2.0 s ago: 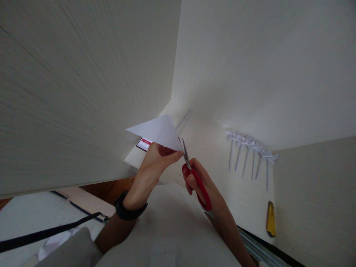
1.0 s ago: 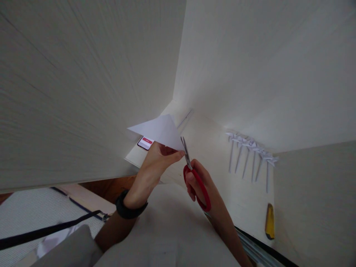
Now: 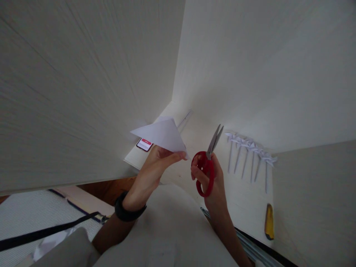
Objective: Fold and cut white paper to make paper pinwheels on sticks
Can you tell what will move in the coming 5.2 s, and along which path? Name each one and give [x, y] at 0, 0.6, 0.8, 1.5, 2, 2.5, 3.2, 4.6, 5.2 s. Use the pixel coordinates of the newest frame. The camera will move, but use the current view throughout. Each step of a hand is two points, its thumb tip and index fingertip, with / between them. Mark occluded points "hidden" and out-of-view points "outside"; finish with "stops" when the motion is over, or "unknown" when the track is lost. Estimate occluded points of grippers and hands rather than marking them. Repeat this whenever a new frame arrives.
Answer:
red-handled scissors: [207, 160] [210, 161] [211, 162] [224, 151] [223, 152] [212, 155] [207, 160] [230, 146] [230, 145]
white paper sheet: [164, 133] [171, 139] [173, 141] [188, 156] [185, 153] [185, 166] [182, 171] [194, 148] [194, 147]
left hand: [188, 152]/[184, 151] [188, 150]/[184, 151] [181, 145]/[180, 147] [195, 161]/[196, 155] [188, 151]/[189, 148] [192, 159]/[194, 159] [186, 147]/[186, 154] [199, 166]/[199, 167] [201, 161]/[197, 156]
right hand: [191, 166]/[200, 161] [190, 162]/[201, 160] [191, 163]/[202, 161] [202, 151]/[213, 150] [200, 154]/[211, 151] [193, 160]/[205, 154] [190, 164]/[202, 159] [208, 146]/[216, 149] [208, 145]/[218, 148]

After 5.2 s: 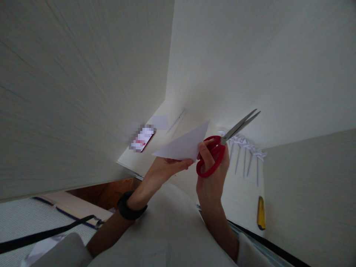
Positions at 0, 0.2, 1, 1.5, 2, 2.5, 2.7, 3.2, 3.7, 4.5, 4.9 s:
red-handled scissors: [221, 142] [222, 143] [200, 166] [216, 150] [209, 155] [222, 161] [208, 174] [208, 174] [207, 173] [207, 172] [206, 171]
white paper sheet: [187, 145] [187, 145] [170, 135] [177, 146] [178, 154] [179, 146] [180, 144] stops
left hand: [194, 159]/[190, 155] [196, 161]/[192, 154] [183, 147]/[177, 150] [188, 162]/[185, 155] [190, 159]/[190, 154] [193, 150]/[192, 138] [193, 148]/[189, 132] [193, 148]/[185, 132] stops
right hand: [200, 143]/[210, 146] [200, 144]/[210, 145] [191, 166]/[193, 165] [193, 152]/[205, 147] [190, 161]/[203, 150] [229, 166]/[211, 167] [209, 177]/[200, 176] [200, 180]/[201, 177] [201, 180]/[201, 176] [203, 173]/[198, 175] [201, 170]/[199, 176]

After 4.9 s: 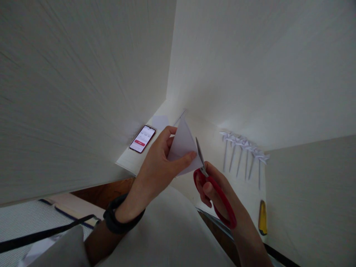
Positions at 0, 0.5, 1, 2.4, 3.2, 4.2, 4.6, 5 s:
white paper sheet: [184, 148] [184, 149] [186, 152] [188, 156] [188, 157] [189, 162] stops
left hand: [196, 152]/[187, 137] [198, 153]/[185, 138] [198, 155]/[186, 138] [195, 150]/[190, 152] [194, 147]/[189, 154] [195, 152]/[190, 157] [195, 151]/[191, 156] [195, 152]/[188, 158]
right hand: [204, 181]/[201, 184] [202, 184]/[200, 183] [203, 180]/[199, 182] [202, 178]/[199, 181] [198, 179]/[201, 183] stops

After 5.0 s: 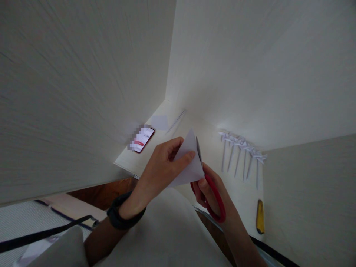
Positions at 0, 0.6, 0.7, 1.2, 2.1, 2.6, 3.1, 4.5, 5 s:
white paper sheet: [188, 162] [188, 168] [188, 168] [189, 165] [190, 165] [189, 166] [190, 170] stops
left hand: [194, 152]/[187, 158] [196, 157]/[192, 163] [195, 157]/[191, 163] [195, 155]/[192, 163] [196, 154]/[192, 163] [194, 150]/[187, 162] stops

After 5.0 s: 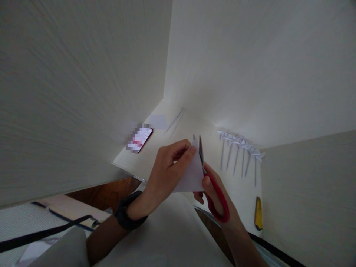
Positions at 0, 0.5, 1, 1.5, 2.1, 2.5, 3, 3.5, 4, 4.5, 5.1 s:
red-handled scissors: [207, 175] [206, 174] [205, 174] [205, 175] [209, 177] [207, 176] [205, 176] [204, 176] [200, 160] [192, 161] [188, 158]
white paper sheet: [190, 172] [190, 170] [190, 169] [190, 168] [191, 175] [190, 175] [189, 174] [189, 173] [185, 173] [183, 170] [178, 166]
left hand: [194, 147]/[185, 163] [194, 147]/[186, 163] [193, 146]/[185, 163] [195, 147]/[186, 163] [194, 147]/[187, 164] [192, 145]/[185, 162] [191, 145]/[184, 162] [191, 145]/[182, 162] [189, 144]/[181, 160] [184, 142]/[181, 153] [173, 138]/[173, 148]
right hand: [200, 174]/[196, 179] [199, 173]/[196, 179] [198, 173]/[196, 179] [198, 175]/[195, 181] [204, 180]/[202, 181] [202, 178]/[199, 182] [200, 178]/[197, 183] [198, 177]/[193, 183] [194, 156]/[195, 166] [190, 161]/[193, 158] [185, 153]/[185, 154]

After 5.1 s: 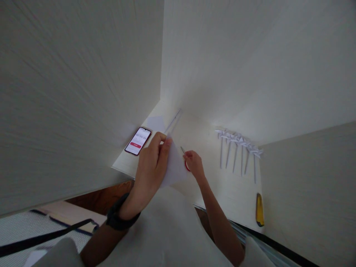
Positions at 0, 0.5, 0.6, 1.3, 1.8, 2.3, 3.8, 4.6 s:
white paper sheet: [174, 166] [174, 159] [174, 159] [180, 156] [174, 152] [185, 164] [177, 158] [189, 157]
left hand: [169, 139]/[169, 148] [169, 142]/[168, 142] [173, 150]/[167, 138] [182, 169]/[177, 141] [162, 146]/[166, 141] [184, 158]/[183, 162] [179, 167]/[179, 144] [182, 161]/[181, 164]
right hand: [184, 153]/[183, 154] [181, 162]/[183, 170] [184, 159]/[185, 167] [189, 159]/[197, 169] [191, 159]/[200, 170] [193, 155]/[192, 154] [184, 165]/[178, 149] [192, 158]/[193, 161]

